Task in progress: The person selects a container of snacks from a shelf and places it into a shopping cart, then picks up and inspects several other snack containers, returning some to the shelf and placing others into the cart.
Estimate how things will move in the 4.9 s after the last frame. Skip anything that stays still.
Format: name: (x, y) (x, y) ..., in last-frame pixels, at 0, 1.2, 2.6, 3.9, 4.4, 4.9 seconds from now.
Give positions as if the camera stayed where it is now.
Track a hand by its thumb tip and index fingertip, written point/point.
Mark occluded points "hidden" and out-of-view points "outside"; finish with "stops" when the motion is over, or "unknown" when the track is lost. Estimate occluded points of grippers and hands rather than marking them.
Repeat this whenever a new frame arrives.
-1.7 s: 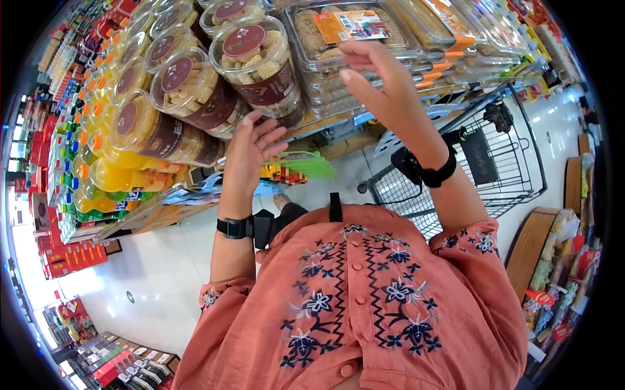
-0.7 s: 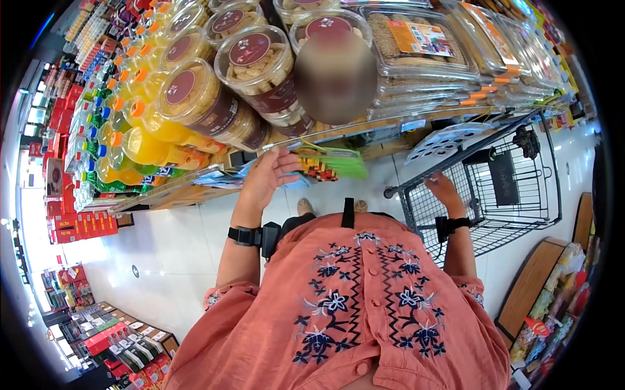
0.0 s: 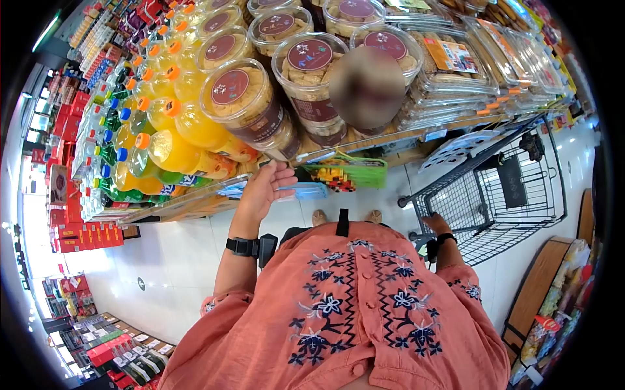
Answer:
clear biscuit tub with maroon label: (244, 102) (247, 102) (248, 101) (246, 99) (247, 103) (246, 117)
left hand: (271, 162)/(285, 166) (268, 159)/(251, 133) (254, 159)/(227, 131) (262, 157)/(250, 130) (257, 157)/(254, 139) (259, 161)/(253, 138)
right hand: (422, 219)/(432, 217) (279, 150)/(296, 128) (272, 163)/(300, 121) (273, 158)/(296, 116) (267, 156)/(293, 109) (263, 164)/(292, 113)

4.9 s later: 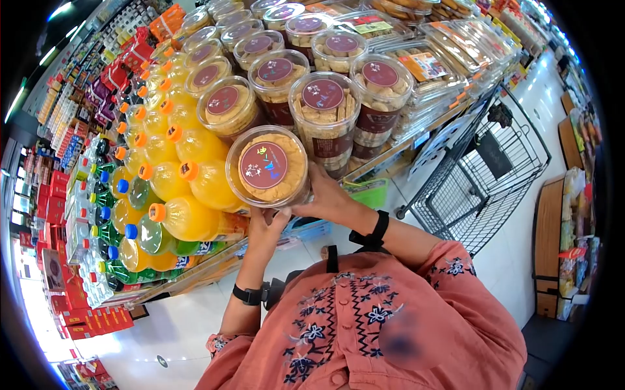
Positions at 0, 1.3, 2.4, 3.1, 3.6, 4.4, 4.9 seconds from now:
clear biscuit tub with maroon label: (269, 168) (316, 224) (509, 155) (496, 155) (494, 158) stops
left hand: (287, 210)/(270, 189) (341, 249)/(320, 211) (500, 178)/(499, 167) (490, 170)/(486, 165) (488, 171)/(485, 167) (506, 181)/(500, 171) (301, 196)/(303, 190)
right hand: (290, 212)/(303, 156) (339, 245)/(353, 174) (498, 174)/(510, 163) (486, 166)/(493, 163) (481, 167)/(488, 164) (477, 180)/(471, 174) (386, 214)/(369, 199)

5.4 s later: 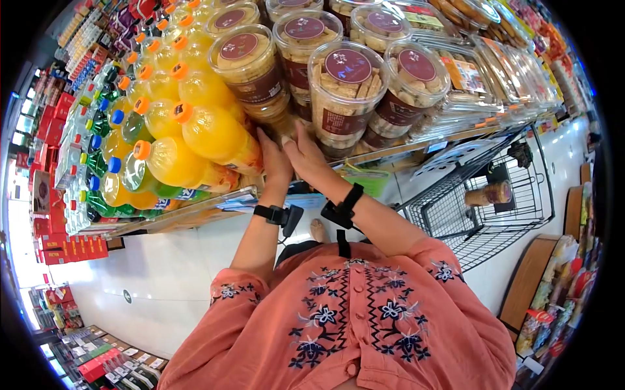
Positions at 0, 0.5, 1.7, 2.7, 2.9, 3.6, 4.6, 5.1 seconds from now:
clear biscuit tub with maroon label: (248, 66) (248, 64) (248, 63) (264, 73) (263, 72) (261, 75) (272, 82) (276, 76)
clear biscuit tub with maroon label: (272, 114) (267, 107) (265, 106) (277, 117) (275, 115) hidden hidden (282, 123)
left hand: (286, 136)/(258, 127) (300, 135)/(280, 117) (284, 139)/(265, 130) (287, 142)/(265, 122) (280, 136)/(256, 118) (293, 109)/(241, 94) (305, 122)/(243, 99) (302, 87)/(257, 13)
right hand: (286, 139)/(297, 122) (279, 128)/(292, 107) (282, 117)/(296, 102) (293, 111)/(305, 99) (288, 116)/(305, 100) (275, 132)/(309, 100) (276, 138)/(303, 114) (271, 145)/(309, 110)

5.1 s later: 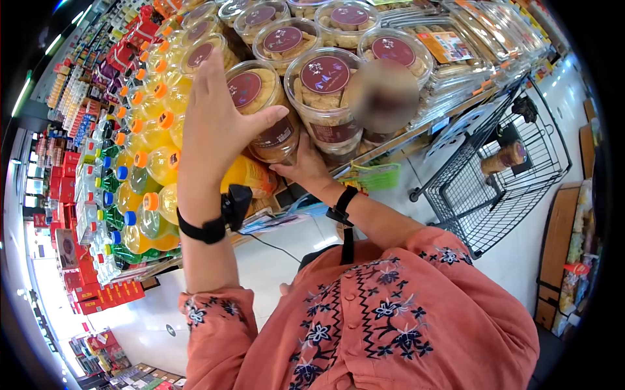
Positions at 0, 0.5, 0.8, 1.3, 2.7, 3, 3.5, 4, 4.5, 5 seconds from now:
clear biscuit tub with maroon label: (259, 100) (249, 104) (213, 103) (201, 142) (504, 179) (516, 167) (503, 155) stops
clear biscuit tub with maroon label: (276, 145) (275, 146) (265, 148) hidden (482, 187) (502, 179) (488, 162) (484, 161) (486, 168) (483, 170)
left hand: (280, 110)/(215, 50) (261, 104)/(215, 56) (216, 108)/(153, 57) (191, 166)/(125, 95) (543, 210)/(531, 117) (531, 177)/(539, 137) (514, 163)/(521, 134) (513, 162)/(518, 134) (512, 162)/(518, 141) (510, 166)/(517, 143)
right hand: (273, 167)/(302, 124) (279, 174)/(303, 126) (275, 177)/(264, 128) (274, 169)/(264, 141) (497, 210)/(511, 173) (506, 187)/(519, 175) (488, 166)/(503, 156) (486, 164)/(497, 155) (497, 171)/(498, 173) (492, 173)/(495, 172)

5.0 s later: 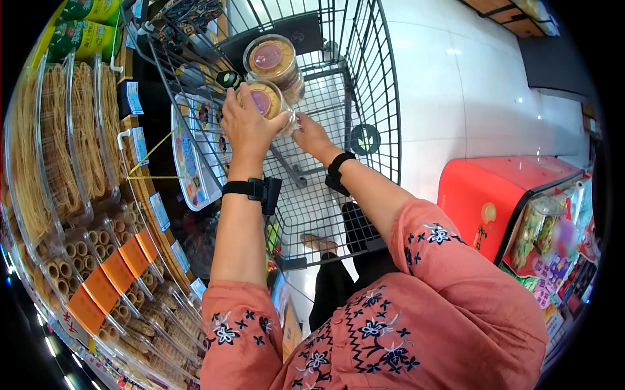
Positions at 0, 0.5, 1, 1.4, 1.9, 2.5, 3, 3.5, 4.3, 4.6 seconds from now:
left hand: (285, 114)/(243, 83) (291, 148)/(242, 117) (283, 381)/(252, 364) outside (202, 373)/(200, 365) (201, 371)/(199, 364) (188, 373)/(196, 379) (186, 380)/(192, 389) (185, 376)/(192, 388) (182, 372)/(187, 386)
right hand: (293, 132)/(296, 113) (294, 146)/(300, 135) (272, 284)/(273, 275) (264, 386)/(259, 379) outside/(252, 382) outside/(249, 386) outside outside outside outside

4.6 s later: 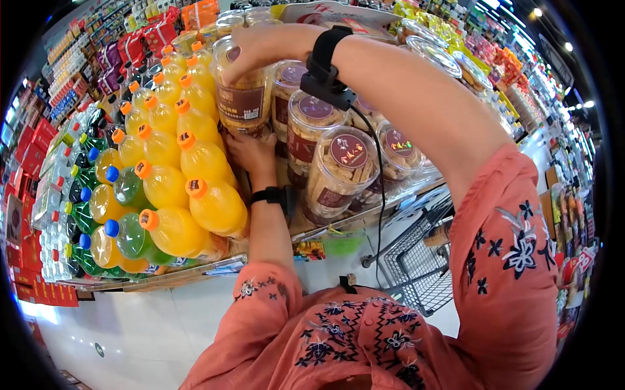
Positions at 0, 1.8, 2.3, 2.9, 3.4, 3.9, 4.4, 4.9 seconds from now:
clear biscuit tub with maroon label: (243, 86) hidden hidden (511, 242) (498, 245) (489, 236) (480, 229) (472, 227)
clear biscuit tub with maroon label: (249, 136) hidden hidden (499, 248) (449, 243) (437, 237) (431, 239) (431, 239)

